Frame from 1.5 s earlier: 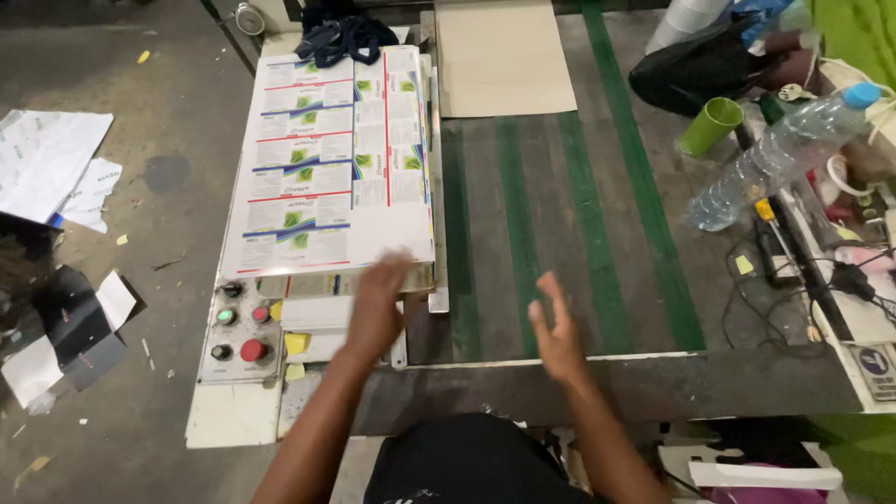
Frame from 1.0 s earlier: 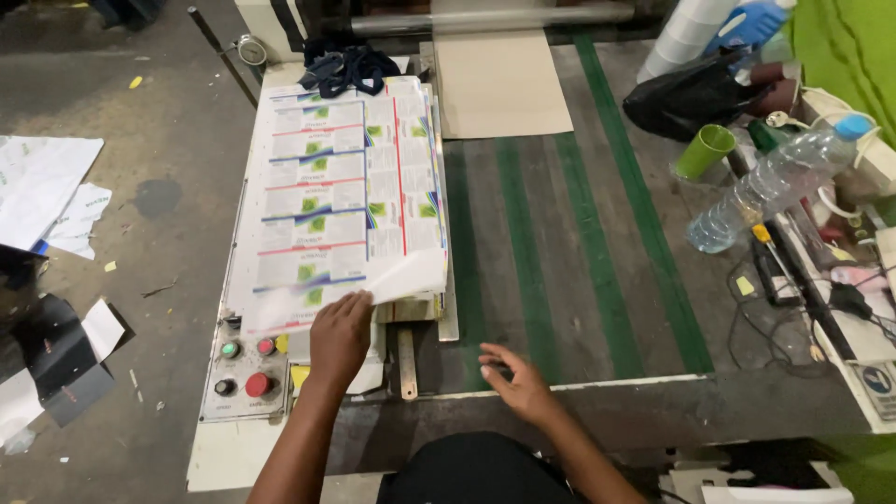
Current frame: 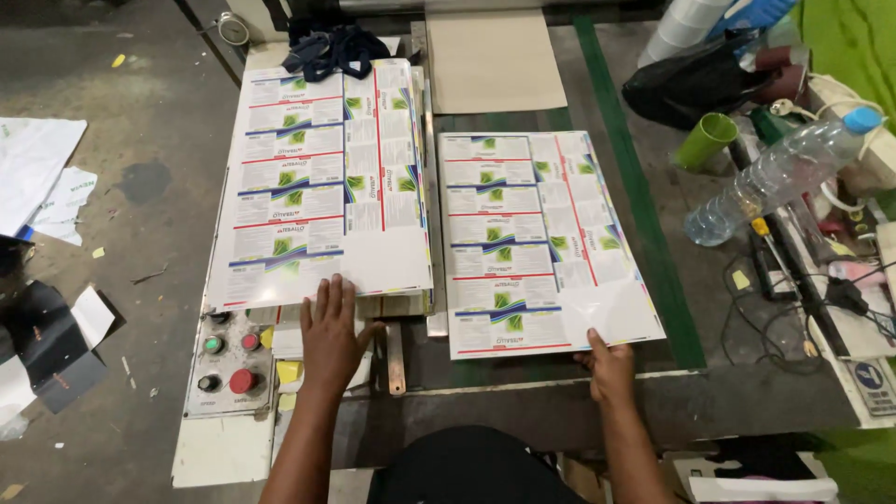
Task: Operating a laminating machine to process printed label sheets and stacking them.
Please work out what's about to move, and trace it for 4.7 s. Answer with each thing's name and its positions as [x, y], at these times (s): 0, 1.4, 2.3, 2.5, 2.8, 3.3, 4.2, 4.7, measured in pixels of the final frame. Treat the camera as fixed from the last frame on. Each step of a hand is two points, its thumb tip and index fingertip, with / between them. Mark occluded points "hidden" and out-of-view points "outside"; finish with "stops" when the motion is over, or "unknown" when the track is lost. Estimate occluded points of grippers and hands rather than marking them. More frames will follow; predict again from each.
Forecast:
printed label sheet: [539, 235] [524, 189] [512, 109] stops
printed label sheet: [328, 179] [349, 167] [429, 222] [449, 240] [432, 259] [437, 259] [511, 248] [540, 273]
left hand: [378, 323]/[348, 284] [353, 299]/[347, 292] [408, 329]/[406, 316] [438, 352]/[435, 337] [464, 373]/[458, 354] [313, 340]/[301, 327] [216, 368]/[191, 379] [213, 371]/[195, 380]
right hand: [591, 331]/[593, 321] [568, 285]/[564, 285] [481, 352]/[473, 344] [468, 359]/[456, 342] [480, 344]/[474, 335] [516, 340]/[514, 335] [606, 352]/[605, 342] [623, 368]/[626, 346]

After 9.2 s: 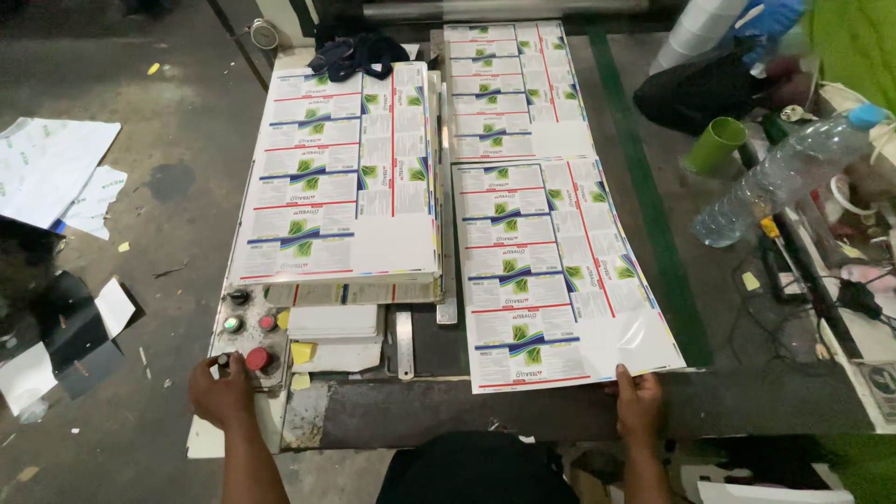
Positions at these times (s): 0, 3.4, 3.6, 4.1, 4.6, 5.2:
printed label sheet: [557, 266] [543, 256] [536, 242] [522, 198] [520, 175] [520, 138]
left hand: [238, 356]/[221, 365] [394, 207]/[386, 181] [400, 283]/[378, 230] [375, 285]/[367, 263] [373, 283]/[367, 262] [372, 275]/[370, 265]
right hand: [621, 366]/[621, 364] [603, 366]/[601, 365] [592, 349]/[589, 350] [573, 283]/[568, 283] [571, 259]/[564, 263] [546, 342]/[545, 332]

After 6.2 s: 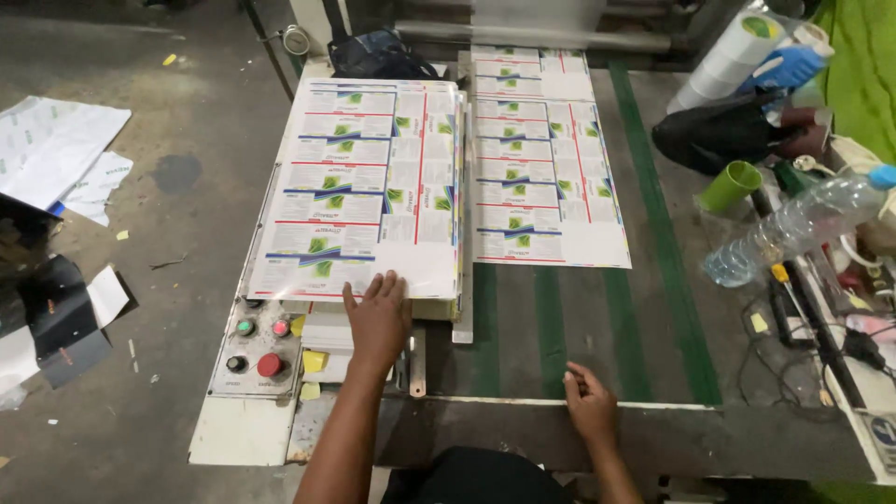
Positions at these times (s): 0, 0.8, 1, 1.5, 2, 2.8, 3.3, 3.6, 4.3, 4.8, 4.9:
printed label sheet: [364, 185] [362, 184] [349, 184] [334, 196] [328, 200] [332, 200] [332, 200] [336, 197] [335, 198] [350, 195] [351, 197]
left hand: [407, 300]/[401, 280] [408, 303]/[398, 280] [395, 302]/[386, 274] [376, 315]/[378, 289] [370, 321]/[371, 295] [374, 322]/[374, 293] [374, 319]/[376, 294] [380, 316]/[383, 292] [379, 317]/[382, 291] [396, 315]/[393, 287] [404, 316]/[398, 289]
right hand: [568, 375]/[571, 365] [534, 380]/[530, 369] [508, 387]/[499, 376] [506, 410]/[490, 406] [493, 420]/[479, 418] [493, 421]/[478, 418] [496, 421]/[481, 417] [499, 423]/[485, 418] [511, 418]/[496, 414] [525, 422]/[514, 412] [524, 421]/[516, 411]

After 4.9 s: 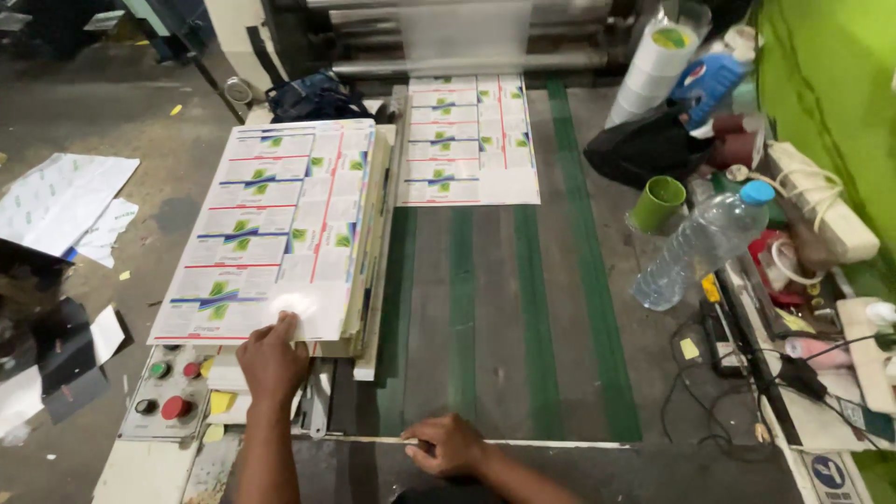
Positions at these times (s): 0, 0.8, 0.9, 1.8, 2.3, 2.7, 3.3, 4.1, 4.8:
printed label sheet: [273, 227] [174, 308] [145, 350] [348, 366] [394, 350] [394, 320] [416, 258] [382, 221] [382, 221]
left hand: [298, 343]/[293, 316] [316, 380]/[318, 359] [346, 418]/[348, 393] [288, 362]/[274, 332] [278, 342]/[270, 326] [275, 343]/[270, 328] [271, 342]/[267, 331] [278, 342]/[270, 319] [282, 331]/[280, 320]
right hand: [412, 449]/[408, 439] [404, 415]/[405, 393] [394, 422]/[395, 402] [568, 438]/[570, 427] [576, 441]/[580, 426] [547, 400]/[549, 389] [538, 333]/[541, 326] [502, 369]/[499, 374] [441, 322]/[426, 344]

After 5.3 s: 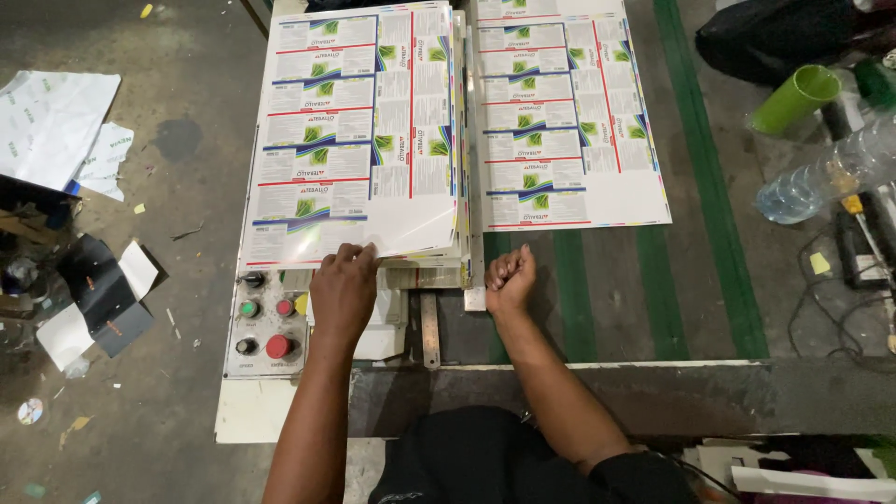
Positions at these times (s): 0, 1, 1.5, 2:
right hand: [529, 245]/[514, 268] [502, 353]/[520, 369] stops

